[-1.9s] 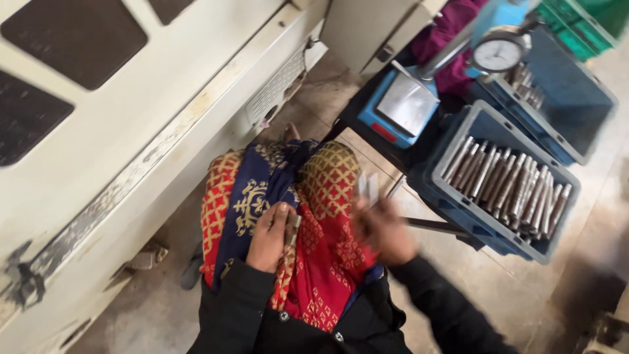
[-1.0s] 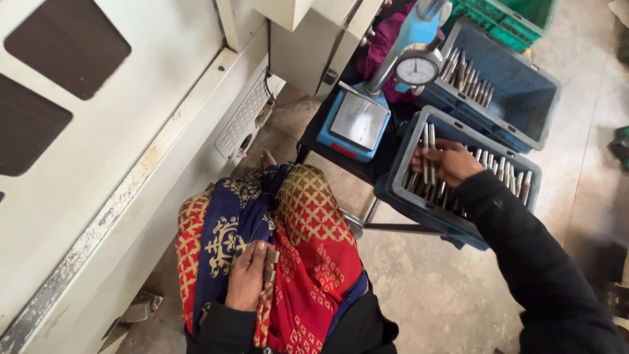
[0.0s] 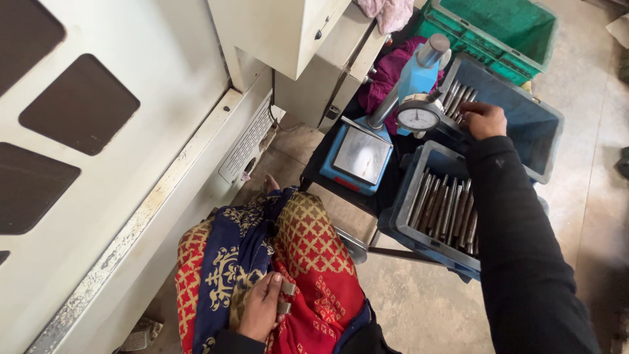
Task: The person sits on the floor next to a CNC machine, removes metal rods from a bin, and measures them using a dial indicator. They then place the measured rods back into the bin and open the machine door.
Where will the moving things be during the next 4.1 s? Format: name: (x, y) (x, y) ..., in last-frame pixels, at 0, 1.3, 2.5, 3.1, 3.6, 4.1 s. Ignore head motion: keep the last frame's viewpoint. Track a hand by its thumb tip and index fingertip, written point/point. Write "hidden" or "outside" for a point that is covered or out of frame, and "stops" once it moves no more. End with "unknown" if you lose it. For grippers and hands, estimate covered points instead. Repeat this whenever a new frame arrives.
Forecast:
small metal gauge block with a hole: (286, 296) (414, 212) stops
steel rod with a shiny end: hidden hidden hidden (436, 178) (467, 194) (457, 191)
steel rod with a shiny end: hidden hidden hidden (441, 181) (469, 189) (459, 185)
left hand: (276, 275)/(288, 288) (282, 284)/(295, 278) (282, 288)/(294, 281) (286, 288)/(296, 282) stops
right hand: (465, 111)/(462, 100) (413, 212)/(418, 209) (421, 178)/(431, 167) (434, 172)/(435, 165) (523, 179)/(504, 172) (486, 165)/(467, 168)

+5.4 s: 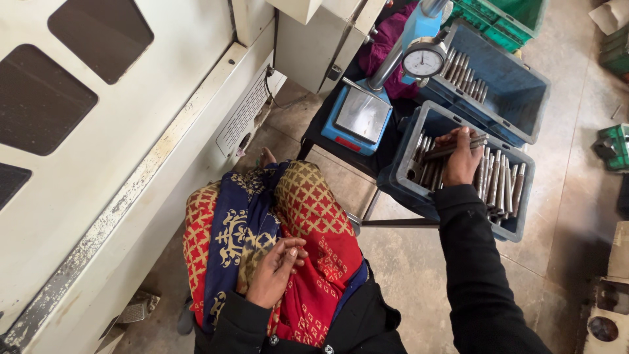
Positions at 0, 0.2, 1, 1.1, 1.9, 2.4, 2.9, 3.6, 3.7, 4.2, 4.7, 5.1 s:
steel rod with a shiny end: (454, 150) (454, 150) (443, 140) (436, 140) (238, 256) (234, 251) (242, 249) (231, 268) (242, 256) outside outside outside
steel rod with a shiny end: (456, 145) (456, 144) (444, 133) (438, 134) (242, 247) (241, 241) (247, 241) (235, 260) (253, 241) (246, 231) (252, 238) (254, 253)
left hand: (295, 249)/(304, 245) (296, 249)/(304, 245) (287, 247)/(296, 242) (286, 247)/(296, 242) (222, 246)/(231, 231) (218, 241)/(228, 226) (220, 241)/(234, 226) (225, 261)/(232, 237) (243, 266)/(245, 240) outside outside outside
right hand: (466, 128)/(456, 134) (466, 128)/(457, 133) (458, 112)/(448, 121) (441, 118)/(433, 127) (279, 254)/(269, 233) (280, 260)/(266, 241) (284, 255)/(263, 239) (275, 262)/(262, 253) (272, 274)/(261, 262) (253, 238)/(238, 243) (257, 242)/(242, 248) (249, 262)/(240, 262)

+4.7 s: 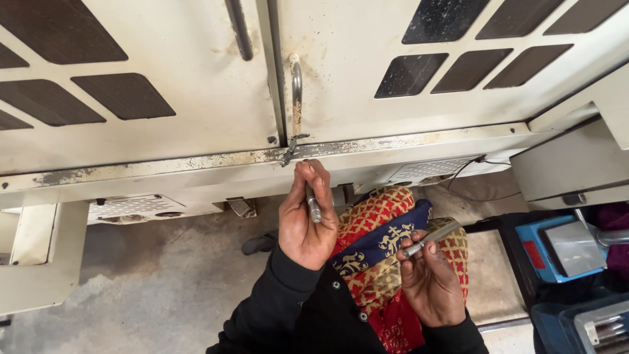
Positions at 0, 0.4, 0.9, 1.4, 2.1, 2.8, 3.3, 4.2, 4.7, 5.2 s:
steel rod with a shiny end: (312, 202) (260, 205) (231, 156) (240, 151) (231, 148) (233, 150) (205, 151) (250, 92) (262, 102) (300, 108)
steel rod with a shiny end: (430, 239) (442, 246) (372, 172) (296, 95) (296, 104) (304, 107) (298, 109) (321, 109) (338, 103) (353, 98)
cream sliding machine door with long handle: (133, 74) (133, 74) (133, 74) (133, 74) (133, 74) (133, 74) (133, 74) (79, 25) outside outside
left hand: (296, 169)/(301, 165) (254, 183)/(274, 185) (251, 143)/(259, 149) (252, 137)/(263, 147) (243, 134)/(254, 142) (245, 136)/(253, 147) (162, 136)/(213, 114) (219, 72)/(304, 56) (285, 54)/(328, 78) (321, 101)/(335, 100)
right hand: (432, 244)/(416, 238) (432, 248)/(424, 242) (343, 159)/(337, 151) (264, 75)/(264, 71) (265, 91)/(266, 87) (278, 92)/(276, 89) (276, 107)/(269, 102) (304, 112)/(303, 91) (306, 86)/(311, 74) (336, 95)/(346, 85)

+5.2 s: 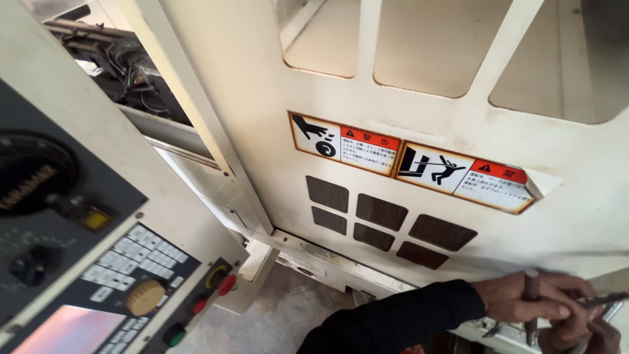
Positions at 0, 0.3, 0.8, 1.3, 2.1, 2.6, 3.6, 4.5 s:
steel rod with a shiny end: (531, 305) (539, 308) (549, 311) (533, 327) (530, 316) (529, 320) (523, 323) (483, 296)
steel rod with a shiny end: (597, 327) (591, 337) (583, 342) outside outside outside (577, 353) outside
cream sliding machine door with long handle: (403, 152) (421, 152) (424, 158) (382, 174) (409, 201) (424, 199) (444, 221) (454, 263)
cream sliding machine door with short handle: outside outside outside outside outside outside outside (599, 242)
left hand: (561, 315)/(577, 321) (574, 318)/(589, 322) (587, 326)/(602, 313) (573, 338)/(577, 340) (573, 332)/(568, 345) (580, 329)/(565, 338) (562, 323)/(546, 328) (517, 298)/(492, 294)
right hand: (580, 317)/(586, 305) (590, 319)/(590, 312) (586, 316)/(586, 310) (608, 331)/(590, 324) outside/(616, 332) (608, 353)/(589, 343) (590, 324)/(574, 326) outside

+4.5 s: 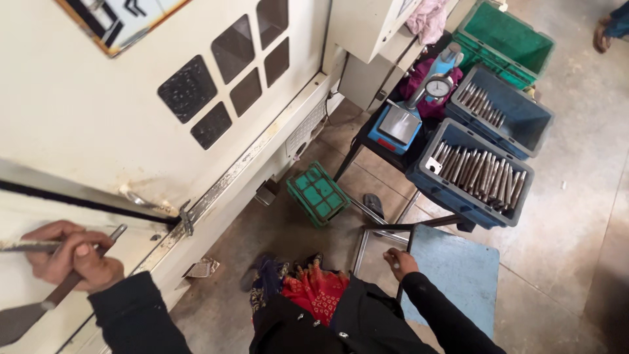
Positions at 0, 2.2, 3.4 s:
steel rod with a shiny end: (84, 267) (109, 263) (105, 247)
steel rod with a shiny end: (392, 261) (428, 177) (426, 162)
cream sliding machine door with long handle: (59, 265) (43, 262) (52, 253)
left hand: (82, 248)/(108, 242) (64, 253)/(87, 275) (61, 267)/(91, 254)
right hand: (374, 248)/(379, 247) (424, 167)/(423, 159) (420, 145)/(421, 141)

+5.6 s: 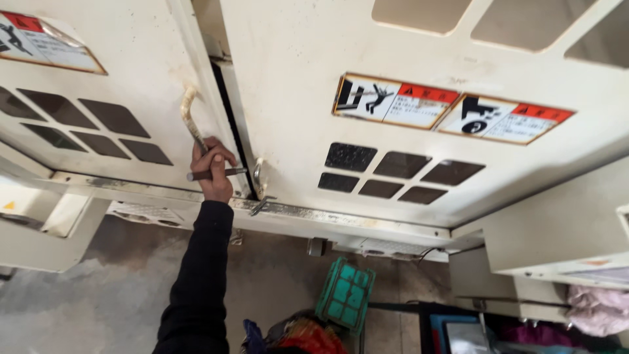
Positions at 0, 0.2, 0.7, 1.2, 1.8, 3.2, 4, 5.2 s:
steel rod with a shiny end: (216, 174) (214, 174) (220, 173) (225, 183) (211, 197) (194, 177) (182, 178) (177, 176)
steel rod with a shiny end: hidden hidden (360, 336) (283, 183) (264, 191) (257, 196) (267, 199) (305, 199)
cream sliding machine door with long handle: (108, 93) (119, 103) (87, 102) (80, 65) (89, 40) (78, 45) (79, 40) (43, 62)
cream sliding machine door with short handle: (413, 118) (413, 118) (413, 118) (413, 118) (361, 98) (349, 98) (366, 103) (383, 132)
left hand: (217, 153)/(231, 163) (216, 152)/(230, 165) (227, 155)/(234, 167) (242, 168)/(244, 172) (235, 185)/(239, 187) (197, 162)/(219, 177) (186, 167)/(207, 179) (168, 160)/(186, 162)
right hand: (430, 339)/(434, 333) (420, 351)/(423, 343) (356, 328)/(354, 319) (270, 173)/(269, 167) (252, 183)/(252, 178) (248, 188)/(246, 188) (256, 189)/(256, 189) (292, 193)/(293, 190)

